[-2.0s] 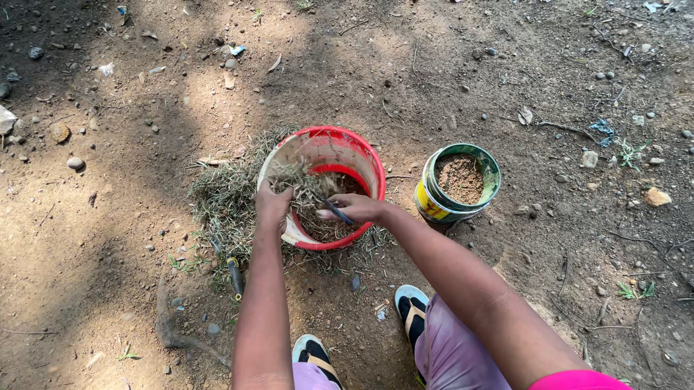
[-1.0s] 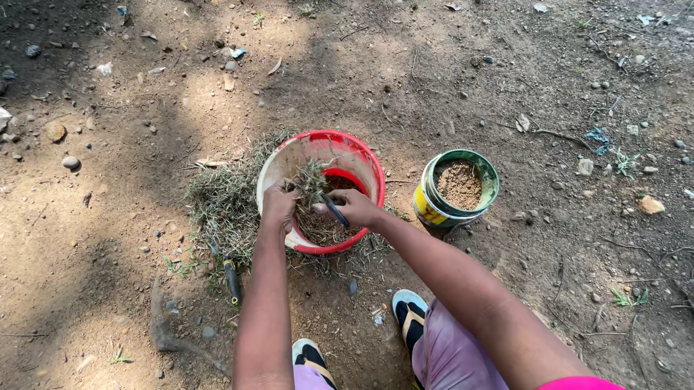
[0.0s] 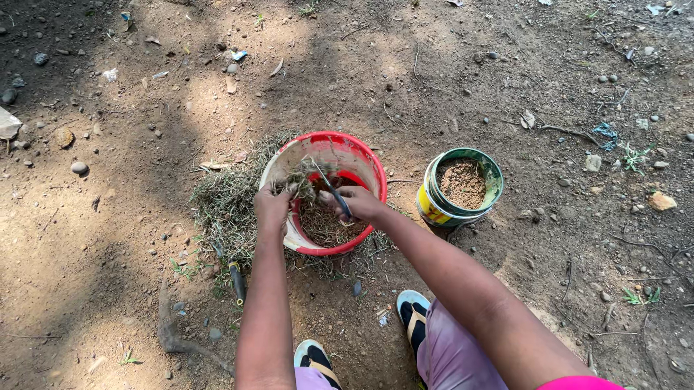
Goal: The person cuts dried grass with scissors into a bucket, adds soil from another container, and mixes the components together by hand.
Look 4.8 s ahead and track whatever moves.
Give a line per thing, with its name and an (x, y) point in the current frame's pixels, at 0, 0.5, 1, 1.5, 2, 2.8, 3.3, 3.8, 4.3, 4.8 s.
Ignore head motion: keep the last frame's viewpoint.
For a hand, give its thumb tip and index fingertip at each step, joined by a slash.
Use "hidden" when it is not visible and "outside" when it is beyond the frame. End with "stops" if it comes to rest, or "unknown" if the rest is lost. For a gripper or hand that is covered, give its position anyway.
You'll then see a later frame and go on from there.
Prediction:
dark-handled scissors: (336, 196) (327, 207) (334, 202) (350, 176) (326, 185) (240, 269) (190, 319) stops
clump of dried grass: (304, 182) (298, 184) (305, 195) (331, 215) stops
left hand: (292, 191)/(287, 180) (301, 191)/(281, 180) (305, 190)/(290, 179) (310, 172)/(291, 163) (331, 186)/(333, 184) (199, 271)/(175, 278) (287, 200)/(276, 184) (260, 208)/(239, 188) (265, 210)/(252, 191) (302, 208)/(289, 188)
right hand: (322, 197)/(328, 205) (312, 210)/(323, 219) (321, 212)/(331, 209) (344, 195)/(366, 180) (340, 204)/(344, 194) (349, 197)/(347, 186) (338, 194)/(337, 193) (329, 139)/(328, 126) (319, 222)/(323, 220) (319, 181)/(315, 183)

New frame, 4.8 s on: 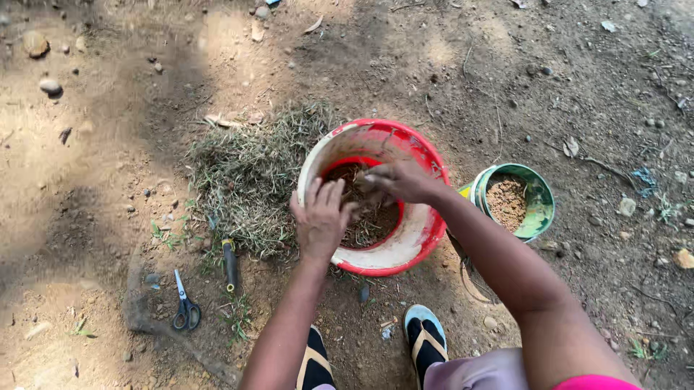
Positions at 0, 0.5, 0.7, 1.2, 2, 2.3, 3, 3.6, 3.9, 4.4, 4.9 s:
clump of dried grass: (363, 206) (344, 203) (344, 198) (355, 175) (362, 183) (357, 182) (353, 176) (351, 184) (344, 189) (344, 186) (350, 185)
left hand: (346, 203)/(335, 177) (303, 219)/(289, 203) (309, 219)/(293, 201) (307, 215)/(290, 196) (337, 196)/(336, 185) (344, 190)/(343, 185) (359, 192)/(348, 178) (352, 186)/(343, 176) (343, 191)/(341, 182) stops
right hand: (373, 177)/(364, 177) (366, 226)/(344, 193) (345, 229)/(331, 196) (354, 177)/(352, 169) (373, 186)/(367, 179) (358, 206)/(355, 176) (359, 195)/(355, 169) (364, 205)/(352, 175) (358, 185)/(353, 177) (357, 195)/(347, 179) (373, 166)/(365, 164)

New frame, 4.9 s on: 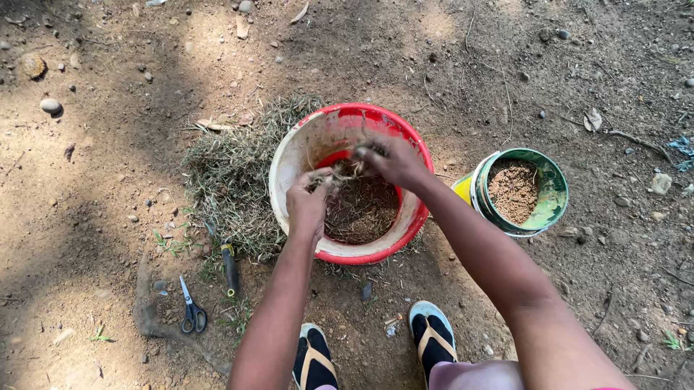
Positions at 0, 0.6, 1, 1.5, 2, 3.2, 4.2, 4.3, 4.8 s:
clump of dried grass: (342, 173) (337, 170) (339, 178) (328, 167) (361, 202) (379, 155) (337, 167) (333, 166) (342, 173)
left hand: (332, 177)/(329, 168) (333, 175)/(330, 173) (333, 184)/(332, 181) (328, 173)/(324, 174) (314, 185)/(308, 151) (371, 213)/(339, 173) (351, 183)/(337, 175) (340, 177)/(329, 173) (336, 190)/(333, 182)
right hand: (357, 153)/(350, 151) (341, 157)/(339, 166) (338, 128)/(337, 136) (341, 170)/(343, 173) (359, 177)/(356, 152) (367, 144)/(363, 153) (349, 196)/(337, 164) (350, 197)/(340, 167) (351, 164)/(351, 153)

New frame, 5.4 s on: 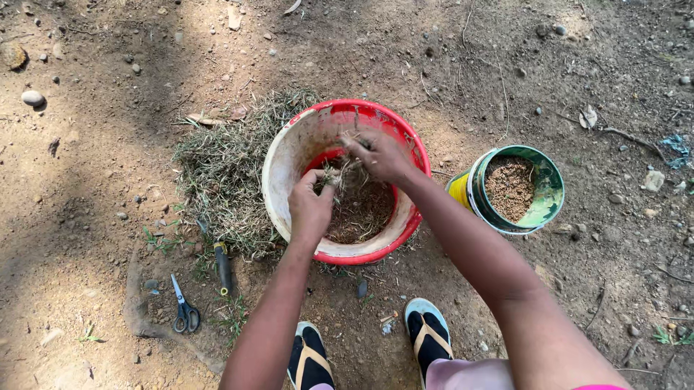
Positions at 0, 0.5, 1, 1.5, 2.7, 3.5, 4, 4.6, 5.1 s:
red and white bucket: (347, 182) (347, 182) (347, 182) (347, 182) (347, 182) (347, 182) (347, 182) (350, 181) (383, 207)
clump of dried grass: (342, 173) (345, 174) (338, 172) (332, 174) (331, 175) (330, 179) (344, 183) (347, 202) (371, 201)
left hand: (336, 184)/(333, 179) (331, 185)/(331, 177) (334, 178)/(330, 168) (337, 183)/(326, 174) (327, 178)/(323, 172) (328, 180)/(327, 179) (338, 183)/(336, 181) (287, 199)/(261, 174) (324, 217)/(316, 186)
right hand: (346, 143)/(345, 148) (350, 151)/(348, 146) (344, 176)/(338, 169) (335, 177)/(332, 167) (355, 150)/(367, 152) (344, 176)/(339, 169) (359, 139)/(357, 136) (351, 176)/(352, 163) (345, 213)/(346, 187)

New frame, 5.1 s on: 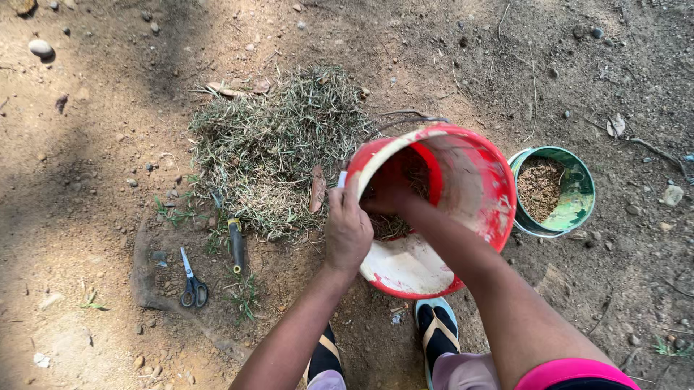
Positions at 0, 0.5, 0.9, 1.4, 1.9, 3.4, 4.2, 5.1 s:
red and white bucket: (425, 209) (412, 188) (403, 185) (399, 187) (399, 187) (404, 187) (417, 193) (407, 213)
clump of dried grass: (393, 195) (381, 157) (397, 154) (380, 168) (375, 164) (397, 165) (384, 186) (402, 174)
left hand: (355, 211)/(350, 178) (336, 197)/(325, 161) (349, 184)/(326, 150) (363, 177)/(361, 169) (374, 174)/(362, 174) (321, 152)/(325, 139) (341, 198)/(334, 157) (394, 214)/(379, 169)
right hand: (363, 205)/(366, 177) (380, 167)/(381, 145) (407, 119)/(410, 143) (384, 151)/(363, 160) (377, 188)/(382, 163) (393, 133)/(408, 160) (361, 203)/(370, 170) (386, 174)/(382, 147)

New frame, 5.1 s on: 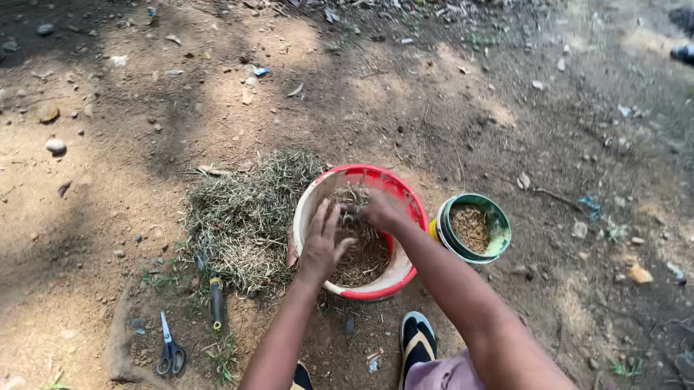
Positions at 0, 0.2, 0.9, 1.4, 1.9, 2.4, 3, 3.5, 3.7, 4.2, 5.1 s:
clump of dried grass: (352, 204) (352, 212) (347, 201) (360, 206) (348, 202) (351, 206) (338, 209) (344, 204) (353, 210) (341, 208) (345, 205)
left hand: (352, 240)/(336, 202) (363, 234)/(338, 188) (341, 213)/(338, 203) (347, 213)/(342, 207) (348, 208)/(341, 198) (356, 210)/(350, 201) (339, 217)/(331, 213) (344, 218)/(325, 200) (337, 208)/(337, 206) (338, 215)/(332, 210) (335, 211)/(331, 195)
right hand: (342, 206)/(339, 189) (343, 207)/(346, 193) (348, 201)/(342, 196) (358, 185)/(356, 188) (347, 204)/(340, 196) (359, 192)/(352, 196) (345, 192)/(343, 186) (341, 203)/(342, 193) (346, 193)/(347, 187) (344, 200)/(341, 201) (346, 209)/(346, 205)

